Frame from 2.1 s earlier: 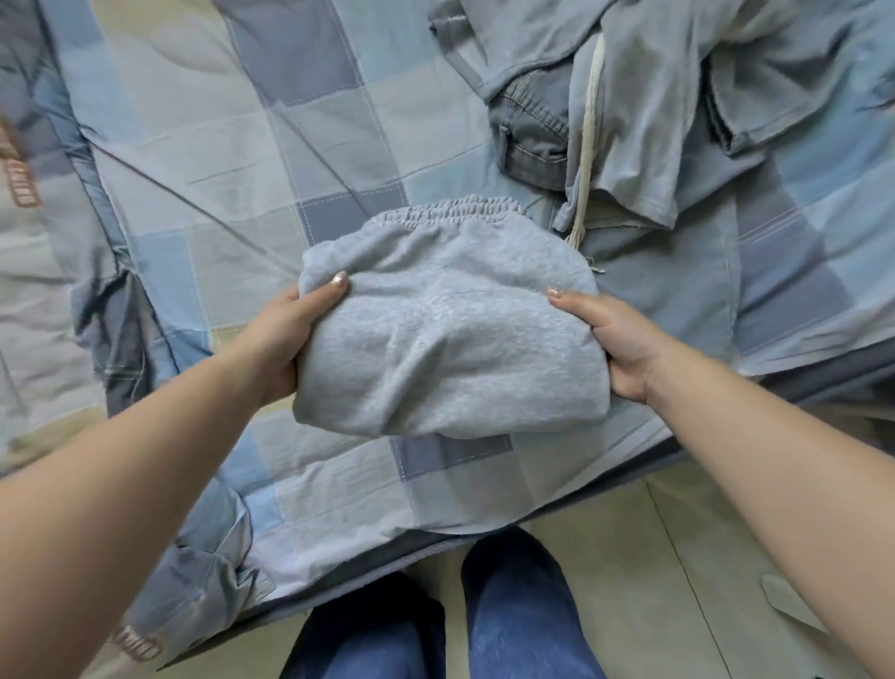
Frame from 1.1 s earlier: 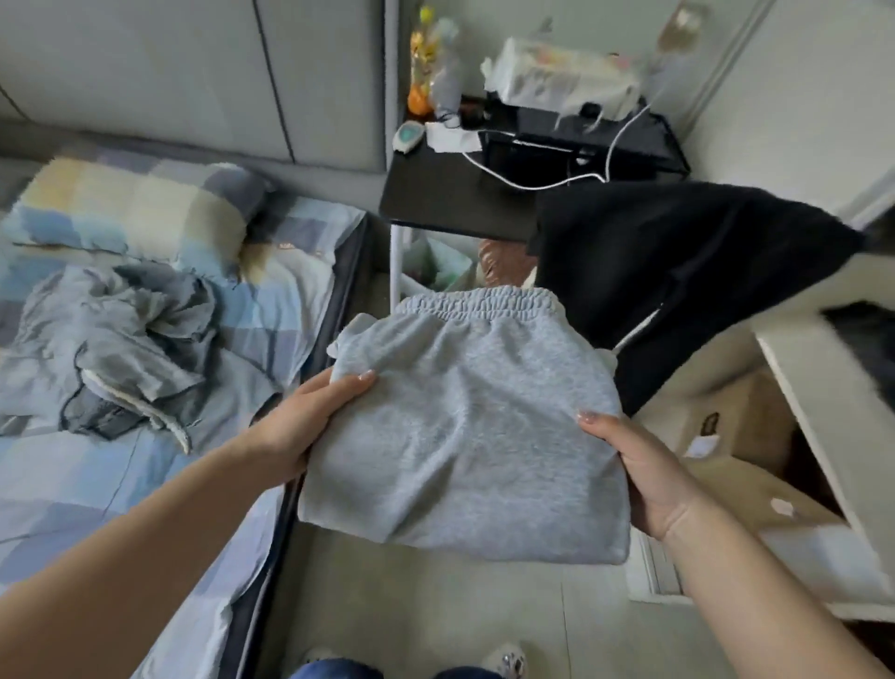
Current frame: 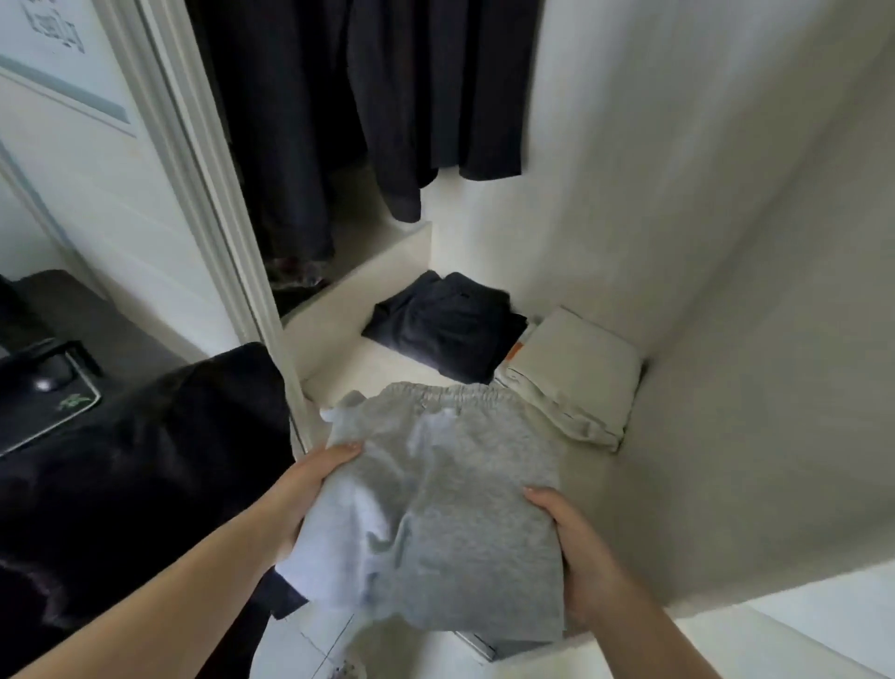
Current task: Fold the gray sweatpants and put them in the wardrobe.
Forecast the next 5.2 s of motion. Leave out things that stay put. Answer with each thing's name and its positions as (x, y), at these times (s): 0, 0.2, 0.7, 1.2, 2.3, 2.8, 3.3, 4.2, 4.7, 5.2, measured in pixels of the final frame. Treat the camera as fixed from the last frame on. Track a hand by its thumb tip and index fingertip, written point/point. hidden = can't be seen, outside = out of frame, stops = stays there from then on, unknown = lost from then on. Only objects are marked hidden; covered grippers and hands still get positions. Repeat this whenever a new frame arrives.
light gray fleece sweatpants: (434, 507) (441, 433) (471, 358) (468, 283) (459, 307) (459, 325) (457, 318) (445, 312) (445, 312) hidden
left hand: (374, 442)/(379, 445) (393, 375)/(401, 385) (443, 324)/(447, 326) (449, 255)/(453, 245) (446, 295)/(444, 284) (464, 299)/(461, 281) (426, 332)/(419, 319) (368, 275)/(365, 260) outside unknown
right hand: (512, 497)/(486, 494) (506, 432)/(491, 434) (518, 360)/(505, 369) (504, 284)/(508, 283) (477, 313)/(494, 292) (476, 310)/(497, 296) (456, 347)/(467, 340) (389, 277)/(384, 257) (20, 385)/outside unknown

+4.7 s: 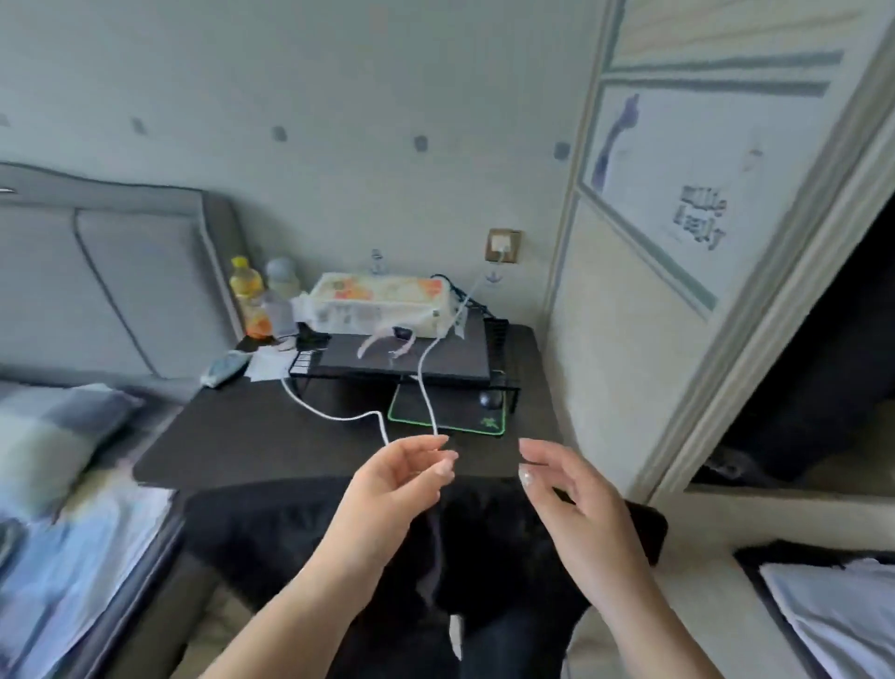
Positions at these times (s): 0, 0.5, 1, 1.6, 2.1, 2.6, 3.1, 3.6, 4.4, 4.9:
left hand: (449, 468)/(453, 447) outside outside outside outside outside outside unknown
right hand: (521, 474)/(513, 445) outside outside outside outside outside outside outside unknown

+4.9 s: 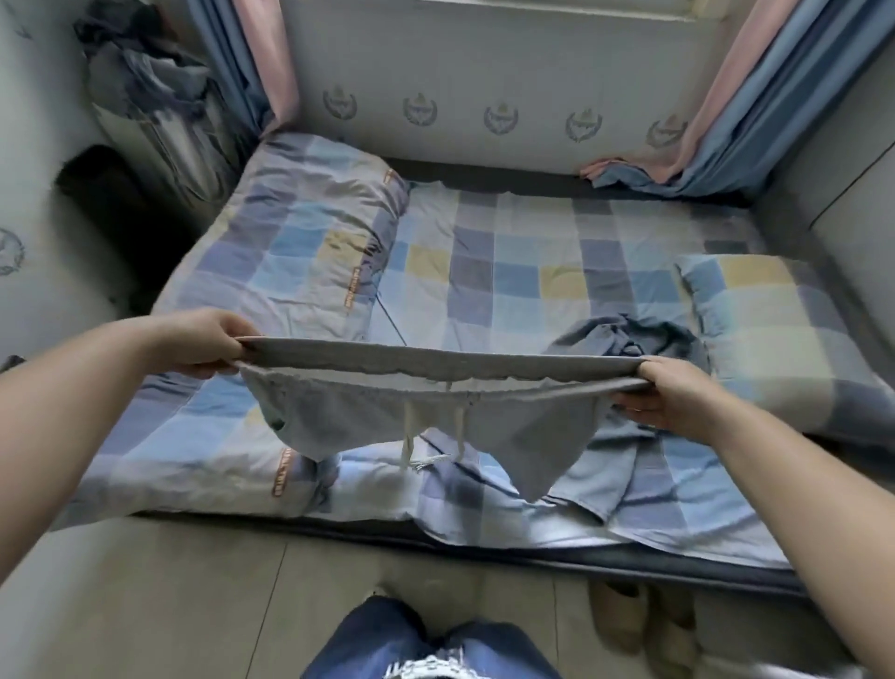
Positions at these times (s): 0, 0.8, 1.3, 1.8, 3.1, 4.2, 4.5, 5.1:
gray sweat shorts with white drawstring: (441, 413) (449, 421) (437, 424) (432, 429) (496, 444) (498, 439) (502, 442) (503, 447)
left hand: (222, 356)/(262, 366) (370, 341)/(376, 337) (385, 372)/(375, 359) (360, 423)/(368, 405) (552, 469)/(549, 441) (569, 553)/(576, 547) (476, 554)/(463, 550) (483, 547)/(481, 546)
right hand: (639, 374)/(613, 367) (548, 362)/(544, 358) (481, 367)/(477, 365) (360, 386)/(361, 378) (524, 390)/(525, 370) (549, 512)/(559, 525) (568, 518)/(578, 535) (570, 524)/(567, 536)

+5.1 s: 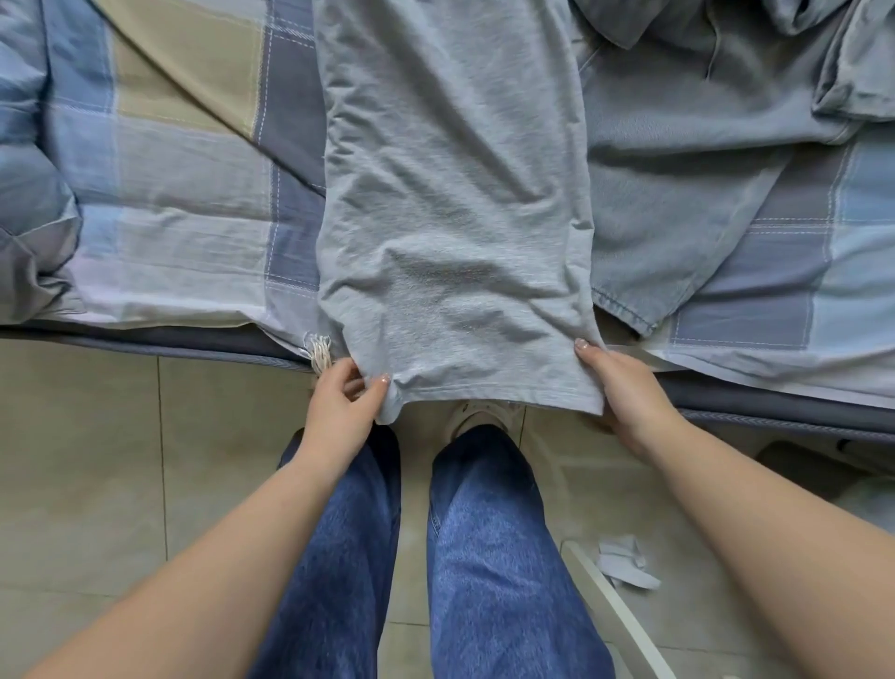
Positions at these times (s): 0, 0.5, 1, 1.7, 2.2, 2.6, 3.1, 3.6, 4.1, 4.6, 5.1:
gray sweat shorts with white drawstring: (454, 161) (452, 185) (452, 193) outside (441, 26) (418, 64) (380, 264) (356, 250) (351, 244) (377, 244) (372, 225)
left hand: (388, 376)/(382, 377) (357, 387)/(358, 414) (349, 369)/(350, 375) outside (308, 103)/(312, 115) (310, 177)/(310, 176) (276, 364)/(277, 361) (251, 190)/(238, 134) (230, 123)/(226, 110) (288, 244)/(254, 224) (289, 217)/(302, 213)
right hand: (568, 344)/(556, 366) (571, 354)/(574, 392) (577, 329)/(570, 352) outside (582, 80)/(586, 73) (513, 163)/(517, 160) (467, 342)/(473, 341) (405, 185)/(403, 138) (404, 100)/(410, 90) (449, 224)/(476, 219) (442, 233)/(436, 215)

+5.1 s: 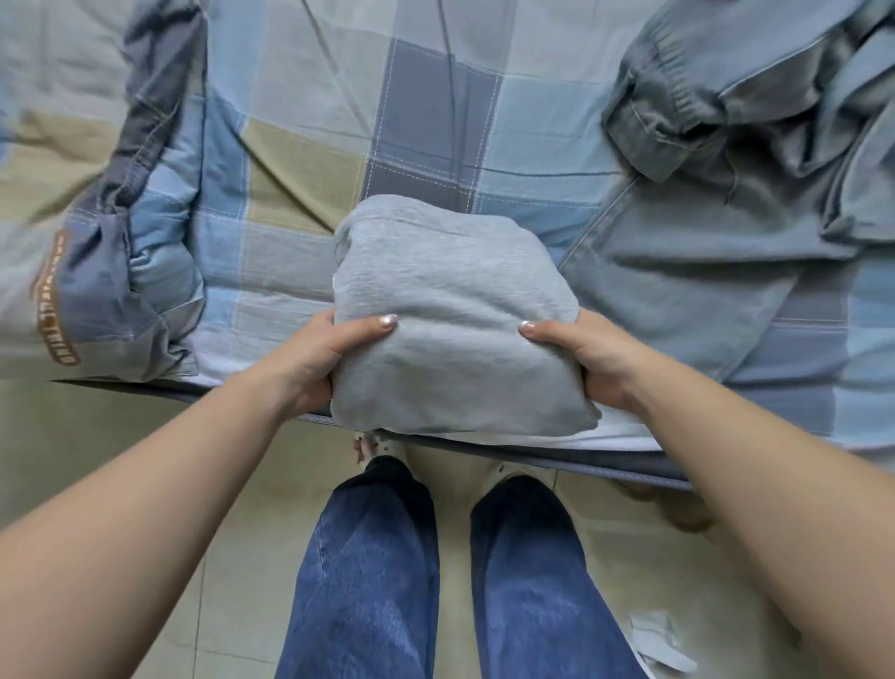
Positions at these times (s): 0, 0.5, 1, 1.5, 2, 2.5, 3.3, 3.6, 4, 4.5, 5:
gray sweat shorts with white drawstring: (454, 322) hidden hidden hidden hidden hidden hidden outside outside outside outside

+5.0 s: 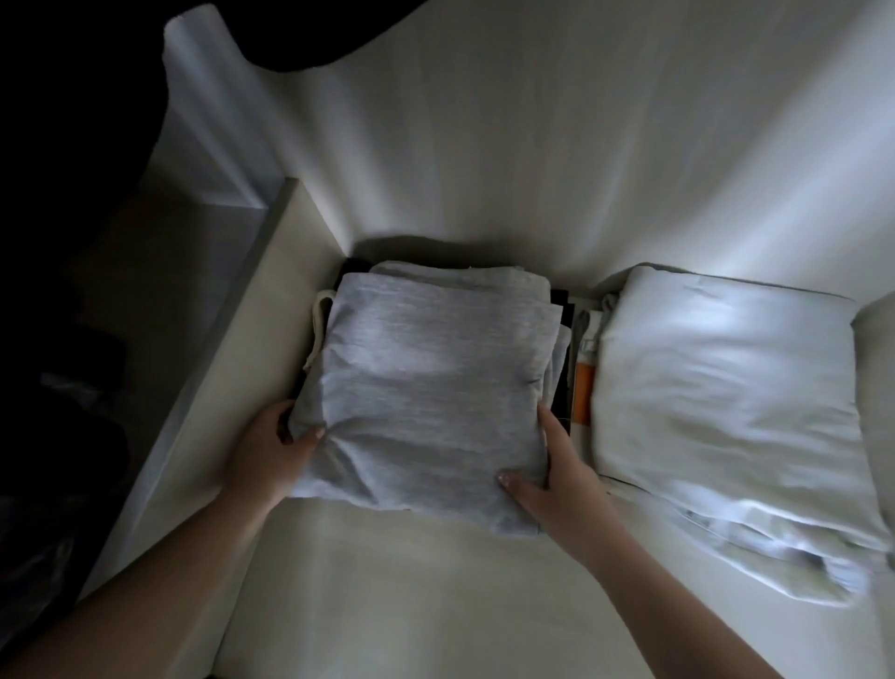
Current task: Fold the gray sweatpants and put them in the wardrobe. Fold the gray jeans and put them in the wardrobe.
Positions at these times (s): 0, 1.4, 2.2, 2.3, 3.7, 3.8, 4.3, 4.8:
gray sweat shorts with white drawstring: (431, 392) (436, 385) (417, 421) (417, 421) hidden hidden hidden hidden
left hand: (334, 426)/(307, 410) (406, 437)/(371, 398) (398, 520)/(398, 498) (362, 616)/(372, 581) unknown
right hand: (497, 473)/(532, 393) (458, 476)/(470, 415) (493, 544)/(484, 505) (495, 657)/(483, 585) unknown

